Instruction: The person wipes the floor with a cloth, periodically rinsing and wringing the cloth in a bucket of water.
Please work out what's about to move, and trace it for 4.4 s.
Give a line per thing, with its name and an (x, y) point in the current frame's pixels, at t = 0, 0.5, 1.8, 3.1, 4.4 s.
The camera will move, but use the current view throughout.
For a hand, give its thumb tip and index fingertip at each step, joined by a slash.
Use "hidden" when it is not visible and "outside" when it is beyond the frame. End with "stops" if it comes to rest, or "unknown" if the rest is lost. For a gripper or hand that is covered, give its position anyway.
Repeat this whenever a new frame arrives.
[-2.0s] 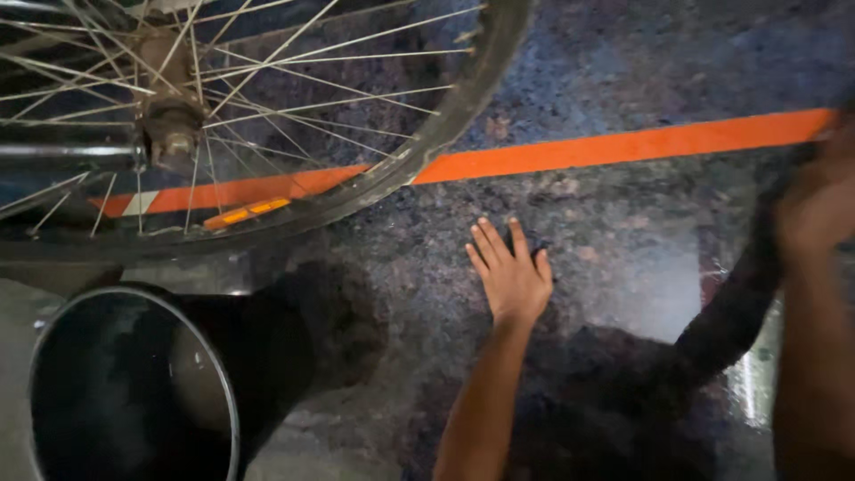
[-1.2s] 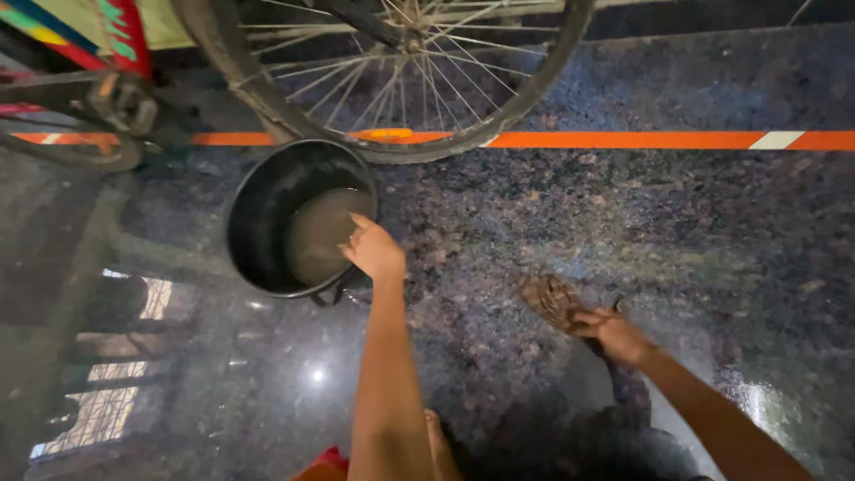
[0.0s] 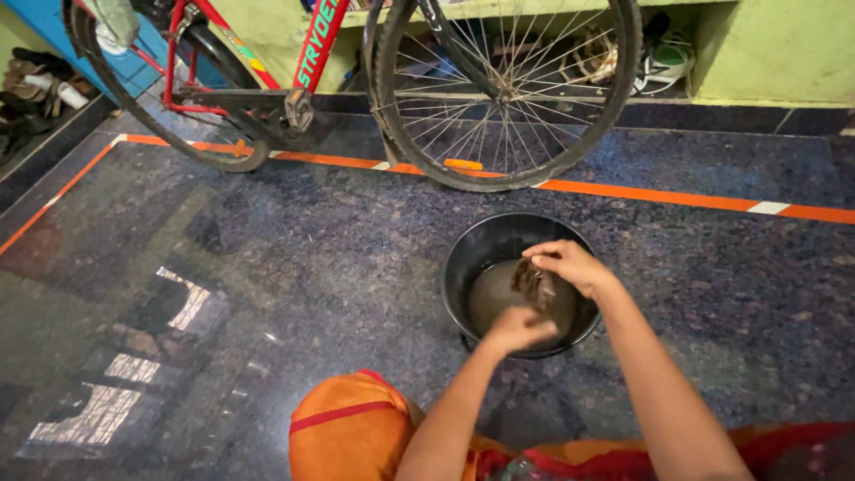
brown striped cloth: (533, 283) (525, 289) (517, 285) (517, 303) (545, 281)
left hand: (547, 331)/(542, 320) (505, 280)/(498, 278) (513, 274)/(500, 250) (515, 266)/(522, 270) (428, 280)/(429, 277)
right hand: (534, 264)/(524, 258) (537, 280)/(533, 266) (549, 256)/(548, 251) (549, 258)/(555, 249) (713, 224)/(694, 222)

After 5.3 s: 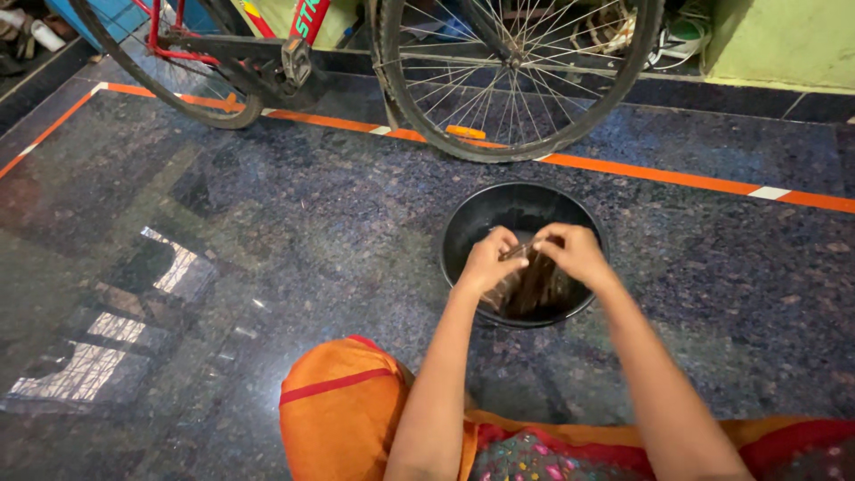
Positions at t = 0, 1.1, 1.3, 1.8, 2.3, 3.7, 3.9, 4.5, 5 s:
brown striped cloth: (526, 278) (533, 266) (555, 254) (569, 240) (545, 228) (546, 140) (515, 220) (518, 327) (523, 184)
left hand: (522, 257)/(513, 243) (529, 256)/(523, 240) (526, 269)/(520, 265) (496, 222)/(503, 211) (472, 184)/(482, 176) (526, 77)/(532, 67) (506, 175)/(514, 172) (499, 330)/(501, 325) (506, 128)/(511, 116)
right hand: (536, 247)/(535, 240) (547, 227)/(545, 218) (591, 193)/(591, 189) (682, 161)/(678, 158) (633, 158)/(634, 158) (594, 79)/(600, 64) (542, 185)/(537, 175) (541, 335)/(538, 334) (552, 124)/(552, 121)

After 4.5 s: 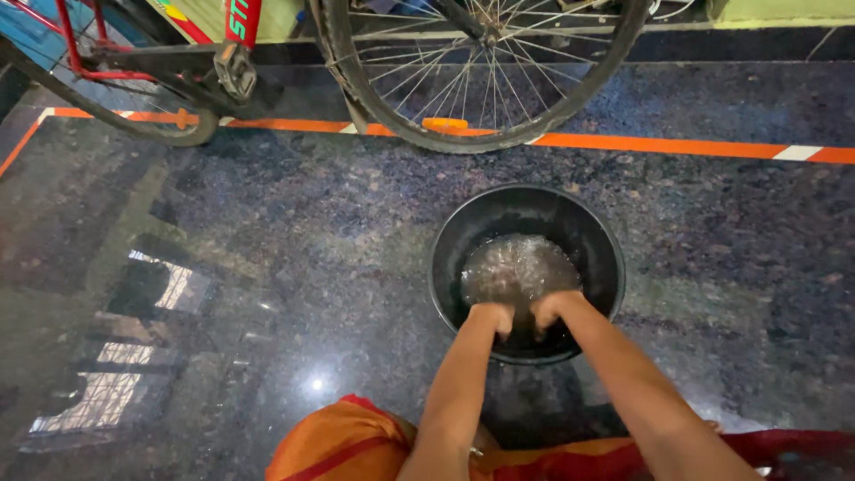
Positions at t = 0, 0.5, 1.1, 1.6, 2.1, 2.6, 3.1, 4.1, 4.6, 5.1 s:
brown striped cloth: (521, 321) (508, 194) (506, 258) (516, 298) (514, 239) (550, 208) (534, 266) (512, 255) (488, 258) (533, 266)
left hand: (501, 327)/(503, 320) (481, 127)/(485, 113) (487, 245)/(494, 239) (500, 290)/(501, 277) (514, 212)/(493, 152) (503, 255)/(492, 243) (524, 244)/(530, 196) (523, 262)/(515, 247) (494, 245)/(497, 246) (529, 285)/(543, 274)
right hand: (547, 327)/(543, 325) (537, 118)/(536, 115) (521, 247)/(513, 238) (533, 298)/(524, 285) (516, 188)/(509, 175) (623, 156)/(622, 150) (540, 286)/(544, 239) (526, 268)/(525, 232) (513, 300)/(503, 283) (562, 259)/(553, 224)

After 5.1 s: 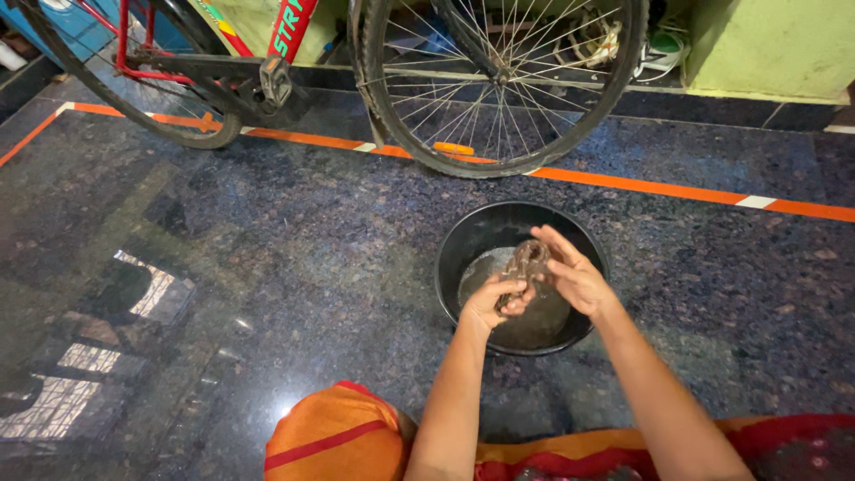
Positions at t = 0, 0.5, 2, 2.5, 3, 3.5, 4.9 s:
brown striped cloth: (525, 270) (528, 286) (511, 286) (523, 286) (523, 269) (521, 295) (496, 255)
left hand: (521, 285)/(533, 278) (516, 296)/(514, 286) (514, 303)/(518, 295) (514, 293)/(508, 272) (519, 274)/(512, 263) (530, 316)/(525, 309) (510, 272)/(499, 268)
right hand: (551, 264)/(545, 235) (532, 273)/(538, 274) (524, 291)/(516, 272) (530, 276)/(534, 273) (540, 260)/(544, 246) (533, 290)/(532, 283) (579, 259)/(596, 254)

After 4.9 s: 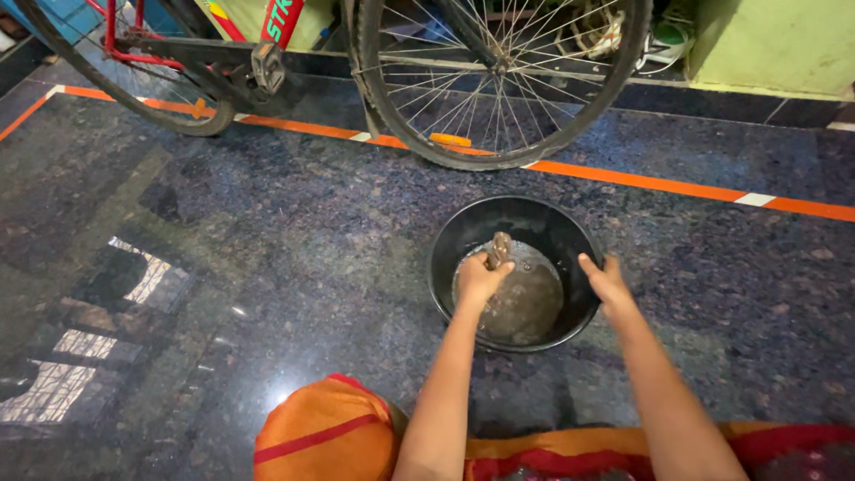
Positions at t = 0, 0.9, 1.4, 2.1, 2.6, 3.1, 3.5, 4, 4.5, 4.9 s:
brown striped cloth: (498, 251) (474, 240) (486, 241) (499, 249) (545, 260) (597, 273) (618, 262) (551, 334) (543, 326) (544, 317)
black plastic bucket: (516, 274) (519, 275) (456, 285) (406, 269) stops
left hand: (513, 269)/(502, 265) (481, 242)/(473, 231) (489, 245)/(482, 231) (492, 256)/(489, 251) (532, 245)/(535, 239) (598, 244)/(604, 233) (621, 234)/(622, 204) (539, 294)/(538, 284) (526, 320)/(522, 313) (542, 313)/(541, 306)
right hand: (583, 254)/(601, 249) (594, 280)/(599, 263) (509, 313)/(531, 302) (516, 277)/(519, 260) (629, 271)/(630, 270) (593, 290)/(609, 273) (589, 279)/(580, 277) (583, 304)/(582, 300) (534, 353)/(535, 340) (525, 334)/(528, 328)

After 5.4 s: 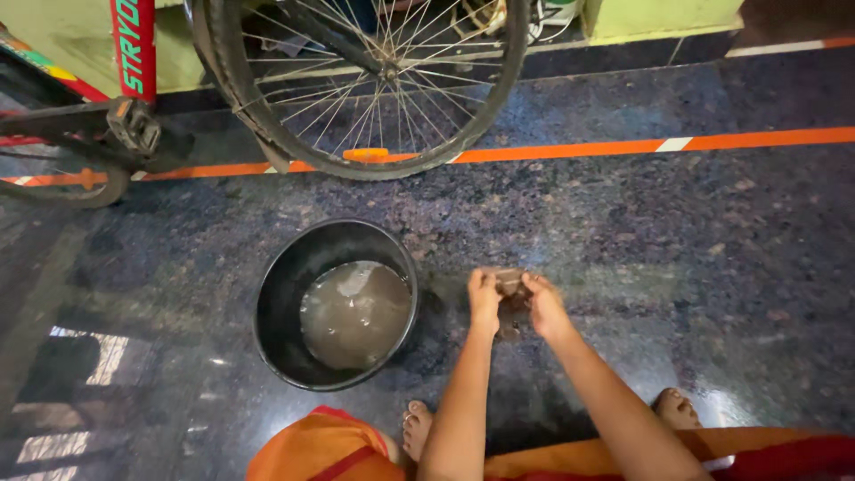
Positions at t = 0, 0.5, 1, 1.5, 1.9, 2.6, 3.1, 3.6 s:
brown striped cloth: (510, 297) (572, 277) (580, 305) (605, 288) (646, 270) (783, 66) (719, 125) (709, 109)
left hand: (495, 271)/(498, 272) (523, 251)/(519, 243) (541, 258)/(537, 248) (523, 240)/(511, 226) (542, 229)/(537, 218) (647, 100)/(645, 87) (619, 149)/(602, 130) (634, 146)/(616, 122)
right hand: (522, 275)/(518, 277) (623, 251)/(620, 247) (625, 280)/(637, 266) (720, 271)/(738, 251) (754, 239)/(760, 225) (843, 96)/(844, 87) (726, 155)/(756, 148) (695, 107)/(715, 97)

